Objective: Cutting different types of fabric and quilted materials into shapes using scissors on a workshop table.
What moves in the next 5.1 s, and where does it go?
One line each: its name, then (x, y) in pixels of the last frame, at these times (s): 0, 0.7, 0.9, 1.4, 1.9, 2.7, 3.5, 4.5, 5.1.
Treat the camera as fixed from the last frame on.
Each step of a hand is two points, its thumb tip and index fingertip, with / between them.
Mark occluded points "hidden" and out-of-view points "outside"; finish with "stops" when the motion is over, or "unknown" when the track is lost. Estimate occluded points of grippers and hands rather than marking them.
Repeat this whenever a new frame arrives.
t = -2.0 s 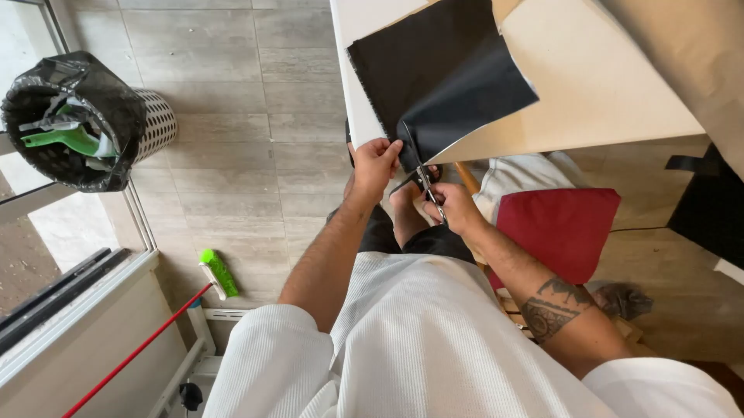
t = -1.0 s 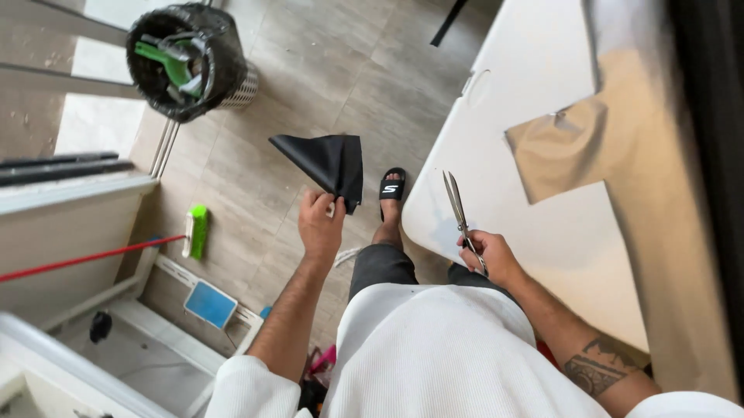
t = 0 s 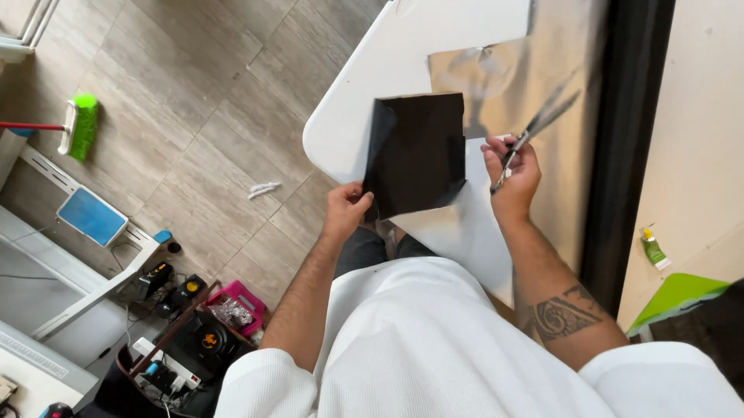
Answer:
metal scissors with black handles: (518, 144) (395, 215) (422, 195) (418, 164) (420, 197) (453, 174) (461, 83) (480, 91) (479, 99)
square black fabric piece: (416, 153) (407, 141) (401, 140) (388, 125) (386, 127) (382, 133) (380, 134) (405, 128) (392, 142)
left hand: (370, 195)/(366, 198) (354, 176)/(351, 179) (352, 177)/(349, 180) (355, 176)/(353, 179) (355, 181)/(348, 180) (351, 178)/(342, 181) (354, 179)/(336, 169) (407, 79)/(417, 72) (380, 104)/(383, 81)
right hand: (486, 151)/(504, 141) (395, 249)/(393, 244) (422, 204)/(425, 176) (415, 191)/(418, 168) (415, 223)/(419, 207) (449, 193)/(456, 168) (448, 106)/(453, 84) (465, 117)/(479, 97) (461, 126)/(478, 105)

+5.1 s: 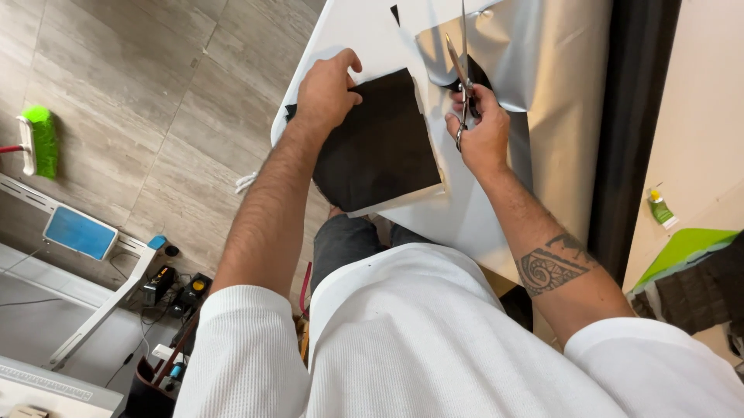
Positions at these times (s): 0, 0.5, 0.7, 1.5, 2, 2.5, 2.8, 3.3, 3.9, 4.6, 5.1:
metal scissors with black handles: (465, 84) (466, 86) (465, 94) (457, 117) (455, 122) (454, 121) (469, 127) (417, 158) (391, 239) (360, 218) (362, 218)
square black fabric piece: (374, 142) (376, 138) (377, 126) (379, 118) (380, 121) (382, 121) (373, 123) (370, 119) (372, 118) (371, 124) (370, 128)
left hand: (355, 101)/(354, 74) (357, 97)/(353, 76) (356, 80)/(351, 61) (360, 74)/(353, 54) (358, 72)/(354, 55) (359, 73)/(354, 54) (314, 109)/(300, 94) (351, 192)/(314, 186) (346, 196)/(327, 187) (347, 202)/(325, 188) (349, 204)/(326, 189)
right hand: (448, 116)/(465, 90) (449, 118)/(467, 90) (450, 125)/(463, 101) (447, 147)/(460, 125) (453, 154)/(457, 128) (455, 156)/(457, 129) (459, 159)/(473, 142) (414, 182)/(425, 158) (400, 271)/(403, 272) (363, 247)/(364, 245) (362, 244)/(362, 241)

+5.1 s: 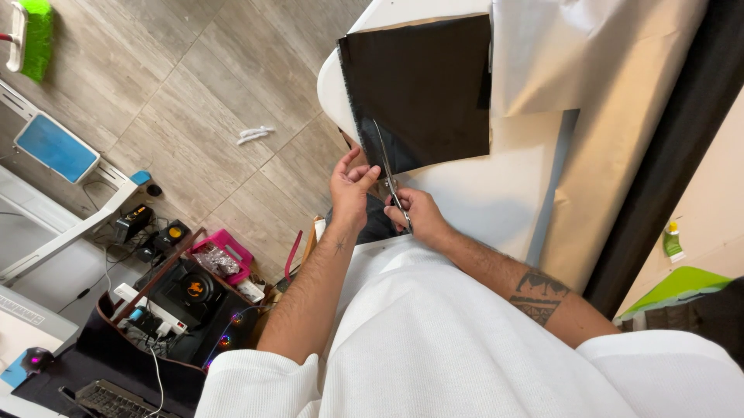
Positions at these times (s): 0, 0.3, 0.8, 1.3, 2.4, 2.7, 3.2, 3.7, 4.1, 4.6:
metal scissors with black handles: (391, 183) (389, 183) (391, 183) (393, 178) (383, 150) (379, 138) (376, 138) (366, 118) (363, 113) (357, 104)
square black fabric piece: (418, 93) (416, 93) (416, 94) (419, 93) (418, 87) (416, 85) (414, 81) stops
left hand: (378, 168)/(356, 148) (378, 169)/(356, 149) (361, 145)/(343, 133) (363, 130)/(340, 108) (360, 134)/(340, 116) (360, 134)/(341, 116) (352, 101)/(326, 84) (341, 86)/(320, 70) (341, 89)/(320, 73) (341, 94)/(319, 77)
right hand: (385, 211)/(384, 208) (386, 212)/(386, 209) (387, 213)/(390, 211) (390, 208)/(390, 205) (385, 184)/(385, 182) (381, 173)/(382, 171) (378, 174)/(381, 170) (381, 156)/(373, 153) (377, 151)/(370, 149) (371, 141)/(365, 140)

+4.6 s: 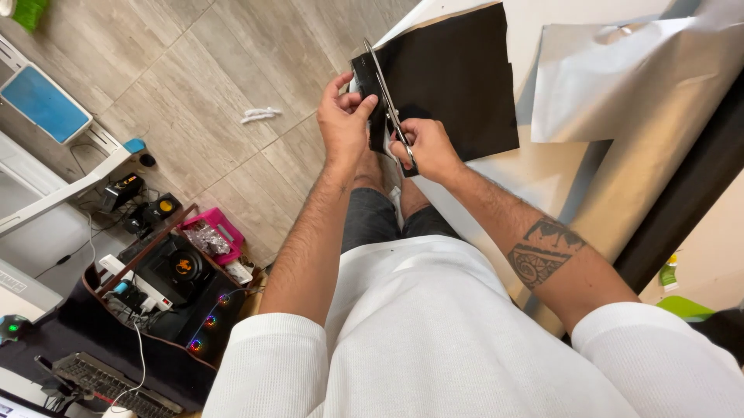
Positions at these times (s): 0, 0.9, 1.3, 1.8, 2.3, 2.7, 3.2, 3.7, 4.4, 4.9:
metal scissors with black handles: (391, 110) (507, 209) (534, 201) (523, 191) stops
square black fabric piece: (446, 86) (442, 92) (434, 86) (431, 95) (514, 185) (539, 320) outside (678, 404) (633, 371) (673, 416)
narrow black fabric strip: (365, 84) (315, 80) (275, 27) (275, 27) (275, 27) (275, 27) hidden hidden hidden hidden
long black fabric piece with silver backing: hidden hidden hidden hidden hidden (684, 338) (684, 338) (684, 338) (661, 344) (656, 369)
left hand: (373, 97)/(351, 75) (359, 78)/(320, 51) (375, 54)/(362, 23) (407, 117)/(413, 101) (467, 252)/(473, 249) (512, 296)/(517, 300) (638, 413)/(641, 415) (657, 404)/(676, 383) (622, 360)/(637, 352) (661, 414)/(671, 405)
right hand: (400, 149)/(393, 148) (490, 235)/(508, 219) (515, 228)/(545, 210) (504, 223)/(533, 204) (476, 265)/(538, 232) (543, 334)/(566, 332) outside/(672, 391) (695, 393)/(710, 387) outside outside/(700, 386)

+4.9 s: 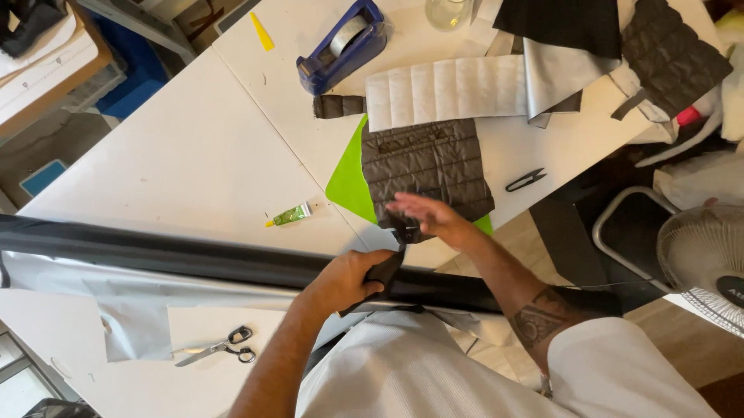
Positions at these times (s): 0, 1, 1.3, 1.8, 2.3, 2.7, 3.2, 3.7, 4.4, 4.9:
metal scissors with black handles: (221, 346) (221, 346) (221, 346) (221, 346) (221, 346) (221, 346) (210, 365) (225, 335) (168, 393) (201, 391)
square black fabric piece: (384, 273) (428, 188) (416, 194) (291, 180) (289, 134) (251, 179) stops
roll of black and silver fabric: (285, 269) (285, 269) (285, 269) (285, 269) (285, 269) (285, 269) (268, 257) (258, 236) (184, 293) (215, 292)
left hand: (381, 286)/(393, 254) (380, 190)/(371, 186) (368, 206)/(357, 200) (199, 230)/(174, 226) (262, 357)/(248, 345) (207, 354)/(205, 340) (203, 366)/(202, 369) (214, 343)/(217, 335) (157, 404)/(158, 389) (191, 399)/(194, 394)
right hand: (421, 230)/(395, 195) (469, 148)/(482, 137) (457, 156)/(468, 145) (324, 135)/(330, 129) (346, 116)/(352, 116) (319, 231)/(319, 240) (280, 306)/(268, 286) (281, 283)/(264, 248) (205, 337)/(178, 308) (254, 347)/(231, 323)

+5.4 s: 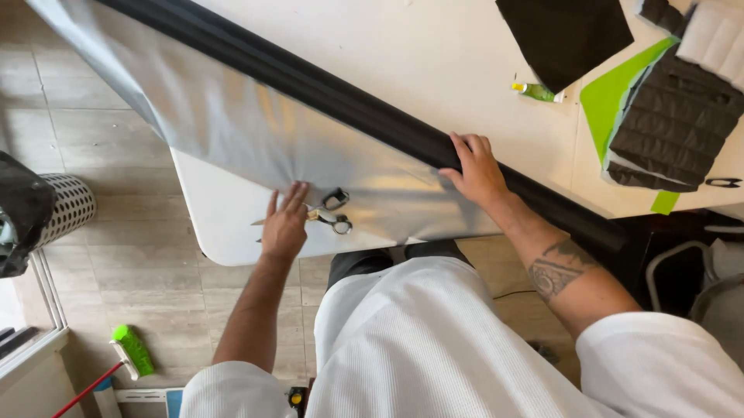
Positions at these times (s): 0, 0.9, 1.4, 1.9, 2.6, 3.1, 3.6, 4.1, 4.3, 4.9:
metal scissors with black handles: (316, 214) (397, 185) (374, 228) (374, 228) (374, 228) (381, 234) (320, 216) (288, 196) (292, 197) (314, 108)
roll of black and silver fabric: (360, 110) (388, 74) (392, 72) (372, 77) (432, 54) (434, 54) (466, 71) (457, 65) (458, 63) (427, 42)
left hand: (306, 215)/(306, 210) (383, 186)/(388, 185) (361, 231)/(363, 226) (364, 231)/(364, 227) (364, 233)/(365, 228) (370, 236)/(368, 236) (320, 237)/(323, 237) (306, 207)/(303, 199) (311, 209)/(310, 202) (332, 129)/(332, 121)
right hand: (441, 170)/(452, 134) (485, 144)/(497, 118) (501, 103)/(510, 101) (513, 118)/(533, 92) (534, 118)/(554, 78) (631, 122)/(635, 118) (526, 228)/(538, 214) (536, 240)/(538, 233) (543, 244)/(543, 233) (608, 198)/(614, 185)

